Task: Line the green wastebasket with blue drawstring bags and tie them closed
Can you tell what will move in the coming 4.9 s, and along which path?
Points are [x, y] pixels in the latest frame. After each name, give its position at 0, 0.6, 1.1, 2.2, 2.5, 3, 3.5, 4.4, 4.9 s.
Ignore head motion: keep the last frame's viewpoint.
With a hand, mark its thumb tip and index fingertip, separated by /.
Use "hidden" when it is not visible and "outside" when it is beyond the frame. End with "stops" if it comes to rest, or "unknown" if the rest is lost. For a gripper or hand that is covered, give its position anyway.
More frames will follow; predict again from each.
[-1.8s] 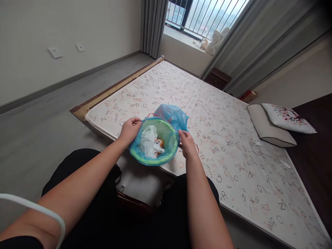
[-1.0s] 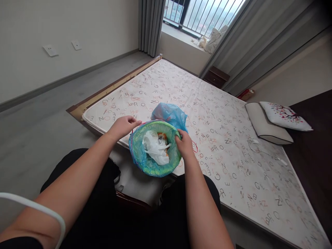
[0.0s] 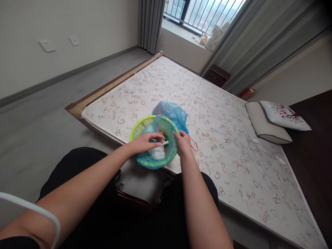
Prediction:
green plastic wastebasket: [154, 142] [141, 133] [138, 131] [136, 131] [137, 130] [135, 130] [136, 131] [135, 132] [138, 133]
blue bag with red drawstring: [157, 144] [151, 133] [154, 131] [147, 125] [149, 126] [149, 128] [148, 129] [148, 129] [152, 133]
left hand: [162, 145]/[165, 140] [163, 147]/[164, 132] [160, 139]/[163, 129] [151, 124]/[150, 116] [152, 124]/[152, 117] [151, 124]/[150, 116] [150, 123]/[149, 116] [150, 123]/[149, 117] [158, 129]/[158, 121]
right hand: [173, 131]/[176, 132] [170, 130]/[171, 131] [177, 129]/[179, 127] [167, 131]/[168, 132] [153, 139]/[153, 139] [161, 135]/[163, 133] [164, 134]/[165, 132] [183, 127]/[184, 128] [169, 129]/[170, 130]

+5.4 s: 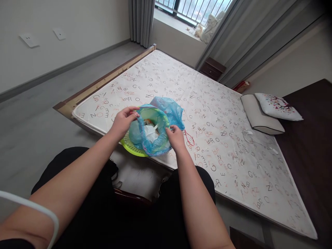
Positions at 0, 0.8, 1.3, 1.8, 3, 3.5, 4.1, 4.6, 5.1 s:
green plastic wastebasket: [142, 135] [149, 132] [159, 135] [150, 145] [182, 147] [174, 140] [164, 132] stops
blue bag with red drawstring: [151, 131] [153, 129] [160, 134] [161, 136] [185, 147] [164, 127] [167, 133] [168, 133] [168, 125]
left hand: [139, 114]/[139, 110] [133, 113]/[131, 108] [139, 113]/[137, 110] [134, 107]/[131, 106] [167, 141]/[166, 138] [157, 128]/[156, 126] [140, 114]/[138, 112] [139, 127]/[135, 128] [120, 89]/[119, 99]
right hand: [166, 127]/[168, 129] [173, 130]/[175, 133] [182, 133]/[185, 134] [215, 123]/[216, 122] [203, 151]/[201, 151] unknown

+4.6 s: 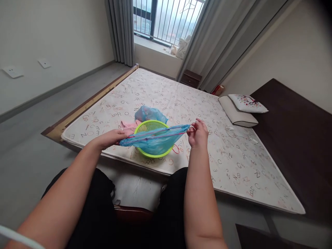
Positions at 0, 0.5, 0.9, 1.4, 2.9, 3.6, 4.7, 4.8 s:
blue bag with red drawstring: [156, 140] [155, 133] [156, 130] [157, 139] [160, 137] [158, 133] [151, 140] [152, 142]
left hand: [130, 138]/[126, 140] [110, 109]/[109, 117] [116, 110]/[117, 101] [156, 138]/[156, 120] [153, 139]/[154, 130] [159, 145]/[163, 145] unknown
right hand: [196, 120]/[198, 119] [193, 120]/[195, 116] [196, 116]/[198, 113] [156, 122]/[156, 116] [201, 111]/[203, 107] [182, 111]/[183, 110] [180, 110]/[176, 110] [178, 110]/[174, 111]

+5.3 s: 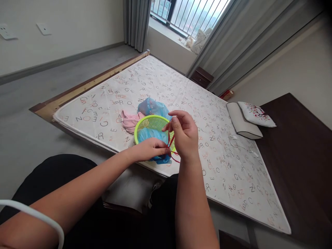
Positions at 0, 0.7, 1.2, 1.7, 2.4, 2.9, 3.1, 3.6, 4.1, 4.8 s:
left hand: [172, 151]/[167, 157] [160, 127]/[159, 133] [156, 123]/[156, 127] [157, 126]/[156, 130] [160, 132]/[160, 138] [153, 125]/[151, 133] [150, 122]/[152, 127] [151, 129]/[155, 126] stops
right hand: [173, 116]/[169, 115] [167, 128]/[166, 115] [161, 133]/[160, 137] [160, 130]/[158, 125] [160, 121]/[152, 128] [190, 118]/[182, 124] [180, 120]/[175, 121] [154, 138]/[157, 126] stops

